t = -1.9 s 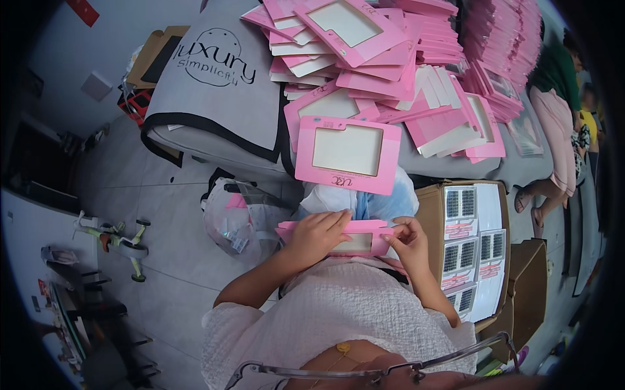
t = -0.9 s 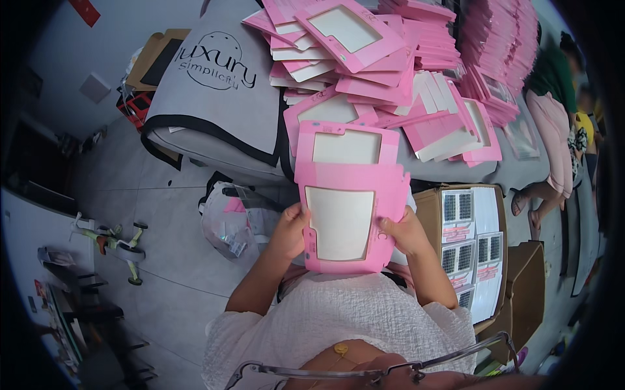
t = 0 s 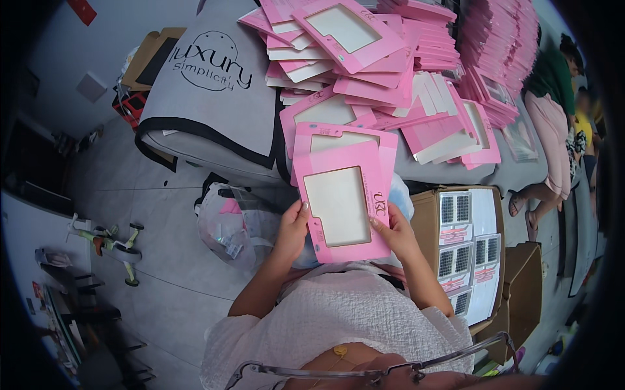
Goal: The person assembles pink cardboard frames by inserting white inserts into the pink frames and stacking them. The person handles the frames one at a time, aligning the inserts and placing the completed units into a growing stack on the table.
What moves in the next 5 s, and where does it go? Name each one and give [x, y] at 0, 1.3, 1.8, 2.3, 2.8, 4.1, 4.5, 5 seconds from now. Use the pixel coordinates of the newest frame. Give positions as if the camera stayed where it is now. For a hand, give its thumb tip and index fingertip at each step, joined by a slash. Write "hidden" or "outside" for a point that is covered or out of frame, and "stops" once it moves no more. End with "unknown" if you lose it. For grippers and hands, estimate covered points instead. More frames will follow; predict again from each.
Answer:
pink window box: [342, 204] [352, 236] [350, 239] [356, 244] [348, 246] [341, 252] [340, 256] [352, 255]
left hand: [306, 204]/[317, 196] [339, 215]/[334, 195] [353, 247]/[349, 210] [357, 249]/[352, 211] [355, 252]/[350, 219] [334, 247]/[341, 232] [334, 253]/[341, 231] [336, 253]/[339, 234]
right hand: [375, 217]/[377, 197] [397, 200]/[391, 197] [367, 220]/[365, 203] [379, 226]/[370, 216] [373, 226]/[361, 210] [364, 254]/[361, 234] [360, 254]/[359, 242] [377, 246]/[379, 239]

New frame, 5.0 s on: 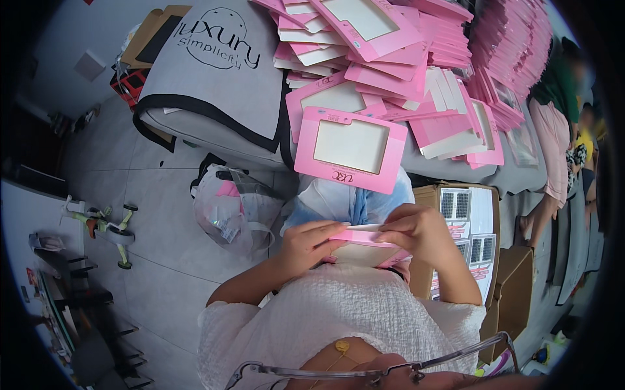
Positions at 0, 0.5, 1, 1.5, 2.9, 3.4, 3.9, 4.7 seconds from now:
pink window box: [363, 249] [364, 243] [341, 215] [350, 193] stops
pink window box: [351, 148] [351, 148] [355, 143] [407, 165] [370, 232] [371, 240] [371, 246] [367, 247]
left hand: [341, 244]/[345, 224] [338, 227]/[345, 213] [305, 180]/[308, 177] [295, 161]/[295, 145] [346, 202]/[339, 179] [361, 234]/[363, 196] [355, 238]/[354, 223] [346, 234]/[348, 214]
right hand: [383, 239]/[385, 232] [404, 211]/[404, 187] [395, 147]/[395, 147] [454, 153]/[457, 143] [414, 183]/[405, 181] [396, 207]/[384, 180] [391, 248]/[393, 227] [376, 232]/[376, 223]

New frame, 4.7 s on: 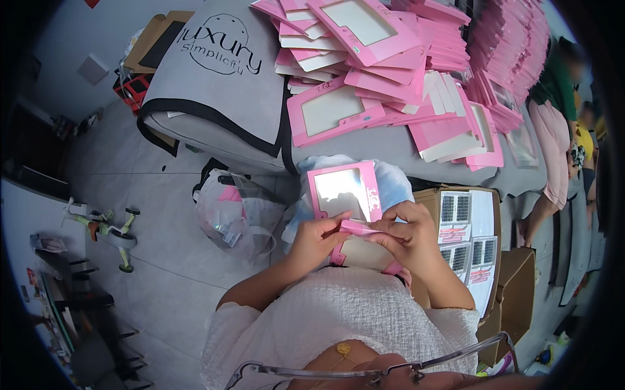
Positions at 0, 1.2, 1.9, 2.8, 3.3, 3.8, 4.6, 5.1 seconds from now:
pink window box: [367, 249] [374, 255] [375, 248] [350, 196] stops
pink window box: [334, 109] [334, 109] [334, 109] [333, 109] [317, 140] [365, 209] [378, 240] [374, 249]
left hand: [347, 236]/[349, 216] [354, 246]/[358, 228] [348, 240]/[349, 226] [306, 191]/[286, 173] [281, 154]/[274, 142] [324, 181]/[321, 158] [366, 242]/[366, 200] [358, 244]/[347, 232]
right hand: [376, 234]/[376, 224] [376, 239]/[377, 235] [416, 232]/[412, 232] [359, 117]/[356, 119] [367, 176]/[379, 157] [409, 190]/[416, 164] [392, 213]/[383, 187] [405, 247]/[404, 222]

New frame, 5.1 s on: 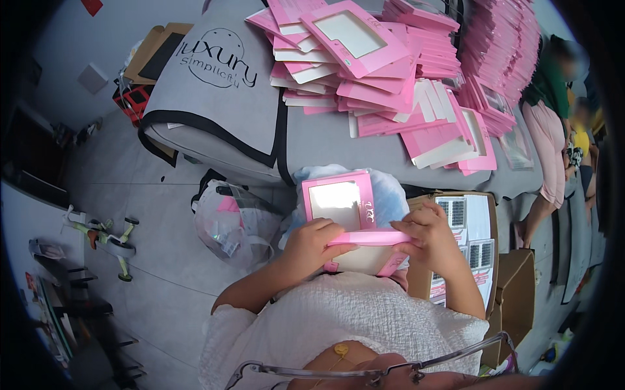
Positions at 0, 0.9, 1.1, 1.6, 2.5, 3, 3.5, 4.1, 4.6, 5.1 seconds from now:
pink window box: [339, 203] [339, 203] [339, 203] [339, 203] [339, 203] [339, 203] [340, 211] [360, 202] hidden hidden
pink window box: [364, 252] [362, 251] [358, 252] [358, 257] [364, 253] [348, 232] [342, 223] [347, 213] [496, 134] [478, 101]
left hand: [351, 249]/[341, 238] [347, 244]/[343, 233] [341, 246]/[343, 234] [341, 250]/[343, 237] [339, 241]/[341, 231] [316, 211]/[315, 204] [311, 209]/[295, 193] [315, 195]/[321, 188] [365, 173]/[377, 176] [407, 152]/[414, 158]
right hand: [397, 250]/[395, 227] [382, 246]/[376, 231] [365, 246]/[362, 229] [362, 247]/[360, 236] [409, 242]/[406, 235] [387, 188]/[377, 178] [361, 212]/[370, 196] [367, 230]/[385, 192] [511, 155]/[520, 137] [491, 100]/[499, 87]

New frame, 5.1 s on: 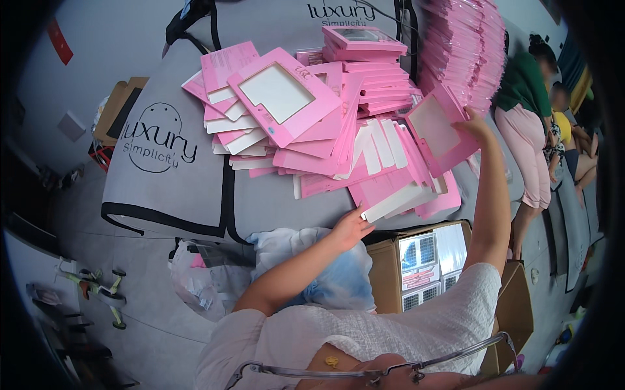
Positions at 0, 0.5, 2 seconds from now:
pink window box: [439, 130] [440, 135] [398, 144]
bunch of flat pink box blanks: [389, 194] [381, 188] [338, 272]
left hand: [361, 203]/[371, 206] [352, 188]/[365, 188] [319, 295]/[324, 291]
right hand: [455, 124]/[464, 106] [459, 134]/[466, 120] [366, 277]/[388, 247]

